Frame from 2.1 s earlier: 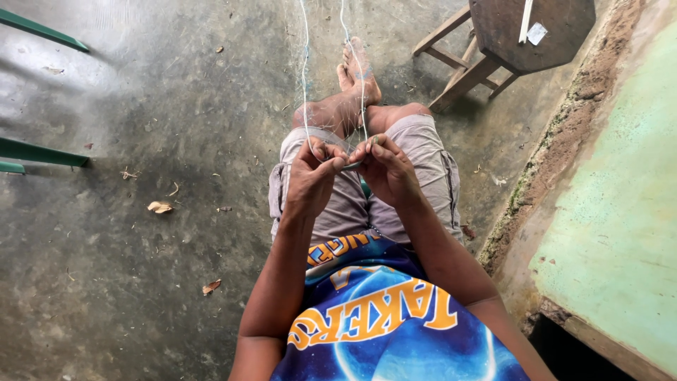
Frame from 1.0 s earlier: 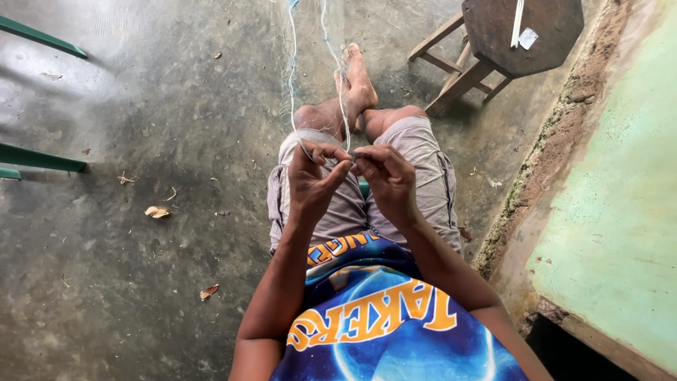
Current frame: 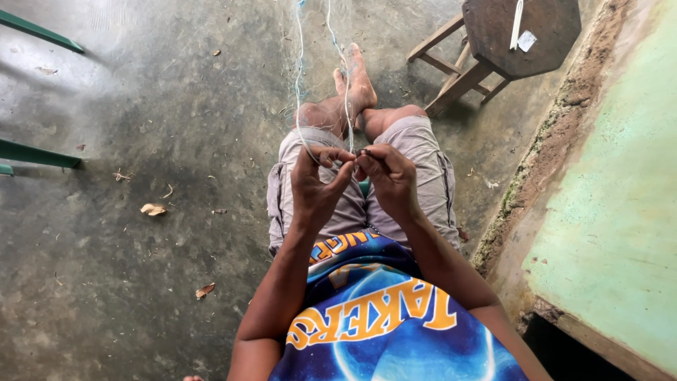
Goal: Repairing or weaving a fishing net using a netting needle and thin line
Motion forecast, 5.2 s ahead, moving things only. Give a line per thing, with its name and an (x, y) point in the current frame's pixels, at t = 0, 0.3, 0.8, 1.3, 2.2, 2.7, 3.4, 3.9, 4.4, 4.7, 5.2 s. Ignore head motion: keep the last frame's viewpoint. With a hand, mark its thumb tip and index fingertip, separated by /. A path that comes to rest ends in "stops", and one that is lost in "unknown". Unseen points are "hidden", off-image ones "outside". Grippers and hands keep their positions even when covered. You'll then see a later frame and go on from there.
fishing net with white edge cord: (324, 101) (320, 104) (317, 106) (321, 106) (333, 105) (337, 104) (337, 102) (332, 101) (338, 100) stops
left hand: (354, 163)/(331, 168) (351, 163)/(328, 169) (347, 164)/(325, 170) (348, 168)/(324, 170) (337, 164)/(333, 148) (342, 168)/(335, 156) (338, 158)/(323, 152) (343, 155)/(321, 152) (344, 163)/(327, 153) (342, 156)/(333, 152) (347, 160)/(335, 158)
right hand: (362, 156)/(359, 158) (362, 155)/(357, 160) (360, 155)/(355, 163) (354, 163)/(351, 176) (381, 140)/(374, 147) stops

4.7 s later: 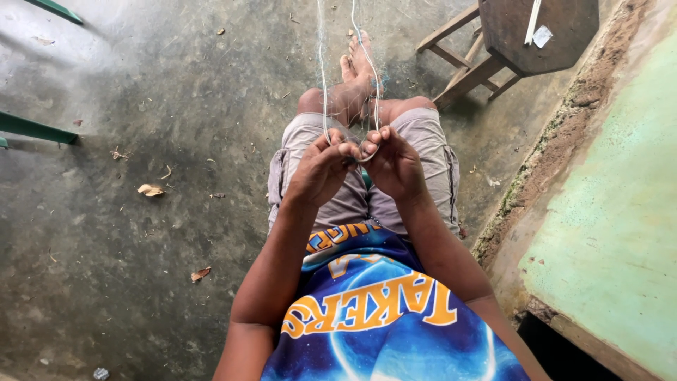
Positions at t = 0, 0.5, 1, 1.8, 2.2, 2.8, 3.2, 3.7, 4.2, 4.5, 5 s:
fishing net with white edge cord: (350, 89) (352, 92) (349, 91) (336, 87) (332, 86) (329, 90) stops
left hand: (349, 148)/(340, 142) (354, 152)/(343, 149) (357, 160)/(342, 150) (355, 150)/(333, 146) (353, 153)/(331, 152) (341, 158)/(318, 155) (339, 152)/(313, 153) (343, 158)/(316, 156) (350, 157)/(324, 153) (360, 156)/(332, 153) (364, 157)/(336, 156)
right hand: (392, 131)/(386, 136) (393, 133)/(387, 139) (394, 134)/(386, 140) (392, 145)/(389, 141) (389, 148)/(386, 143) (381, 139)/(372, 147) (382, 148)/(374, 153) (378, 141)/(370, 144) (362, 154)/(364, 142) (362, 158)/(367, 147) (365, 153)/(366, 150)

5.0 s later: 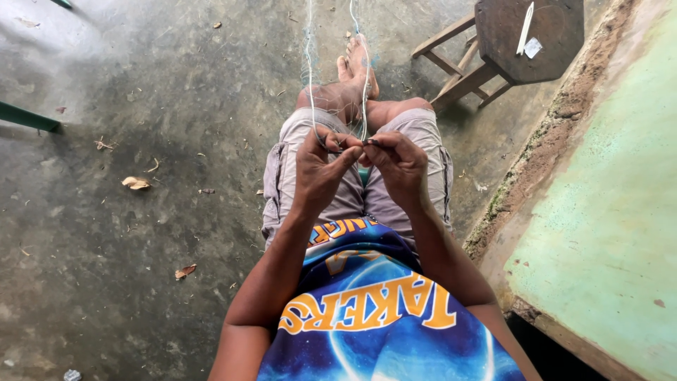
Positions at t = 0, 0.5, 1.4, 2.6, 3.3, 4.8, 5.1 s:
fishing net with white edge cord: (337, 85) (334, 89) (316, 74) (280, 44) outside (239, 118) (251, 101)
left hand: (368, 150)/(340, 148) (361, 151)/(337, 152) (327, 141)/(307, 139) (253, 119)/(241, 116) (269, 37)/(254, 36) (274, 79)/(279, 87) (273, 62)/(277, 72)
right hand: (368, 147)/(369, 144) (367, 142)/(366, 147) (393, 137)/(388, 137) (382, 112)/(377, 116) (341, 112)/(339, 112) (352, 67)/(363, 65) (354, 70)/(363, 69)

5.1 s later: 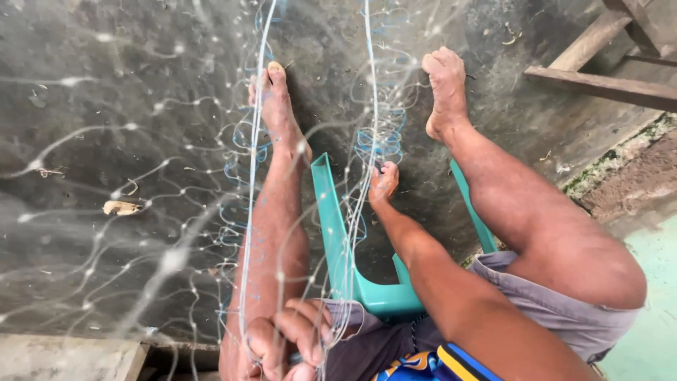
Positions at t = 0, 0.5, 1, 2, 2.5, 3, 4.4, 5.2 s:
fishing net with white edge cord: (252, 169) (239, 171) (231, 171) (247, 152) (245, 149) (254, 157) (278, 105) (666, 282)
left hand: (272, 70)/(281, 87) (273, 75)/(288, 81) (266, 72)/(277, 70) (271, 72)/(273, 75) (271, 76)/(270, 75) (271, 71)/(261, 73) (282, 93)/(287, 107) outside
right hand: (428, 64)/(446, 71) (429, 68)/(448, 72) (413, 88)/(428, 90) (394, 107)/(408, 101) (401, 96)/(414, 88) (407, 75)/(415, 82) (412, 71)/(415, 61) outside

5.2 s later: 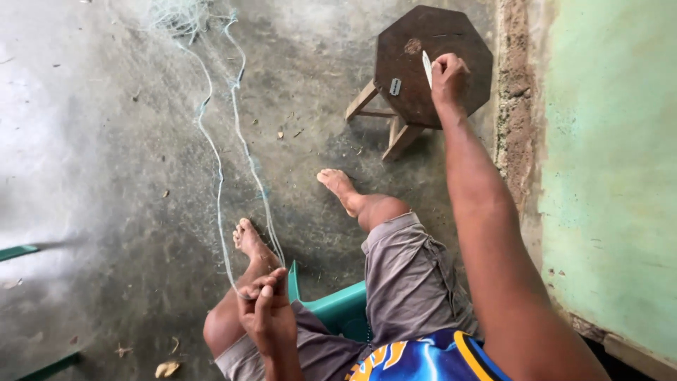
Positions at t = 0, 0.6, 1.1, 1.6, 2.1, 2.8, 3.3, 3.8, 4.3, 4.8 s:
fishing net with white edge cord: (231, 153) (250, 234) (267, 279) (295, 264) (283, 294) (245, 314) (264, 303) (263, 301) (252, 316) (263, 316)
white netting needle: (428, 71) (499, 66) (457, 167) (405, 289) (371, 304) (346, 380) (313, 340) (322, 340) (302, 341) (299, 346)
left hand: (269, 289)/(258, 298) (273, 322)/(274, 324) (296, 349)/(297, 347) (318, 322)/(312, 314) (292, 355)/(292, 355) (264, 370)/(264, 366) (282, 364)/(277, 361) (278, 362)/(273, 357) (283, 374)/(281, 373) (287, 379)/(281, 367)
right hand: (436, 64)/(436, 64) (522, 51)/(504, 51) (373, 293)/(362, 303) (409, 295)/(396, 309) (376, 317)/(364, 326) outside (322, 367)/(321, 357) (335, 368)/(333, 358) (317, 366)/(315, 356) (316, 371)/(313, 360)

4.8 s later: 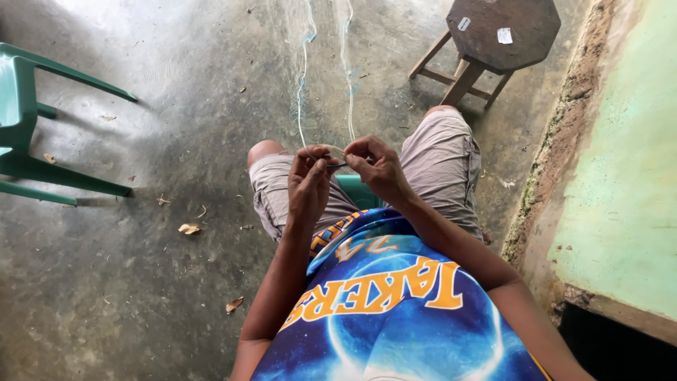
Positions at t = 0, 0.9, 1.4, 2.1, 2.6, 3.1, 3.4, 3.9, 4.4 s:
fishing net with white edge cord: (326, 87) (320, 88) (325, 87) (332, 89) (326, 91) (321, 90) (317, 96) (317, 96) (305, 97)
white netting needle: (335, 148) (336, 150) (338, 151) (349, 141) (356, 141) (357, 169) (365, 168) (349, 173) (386, 164)
left hand: (321, 161)/(319, 151) (315, 164)/(312, 155) (324, 166)/(322, 156) (333, 167)/(331, 155) (331, 163)/(328, 153) (330, 165)/(325, 150) (324, 172)/(301, 152) (339, 173)/(334, 163) (304, 160)/(306, 160)
right hand: (347, 155)/(347, 149) (347, 157)/(346, 152) (348, 153)/(351, 148) (355, 127)/(352, 121) (360, 148)/(353, 136) (337, 168)/(334, 167) (338, 175)/(336, 168) (336, 175)/(338, 161) (384, 169)/(378, 159)

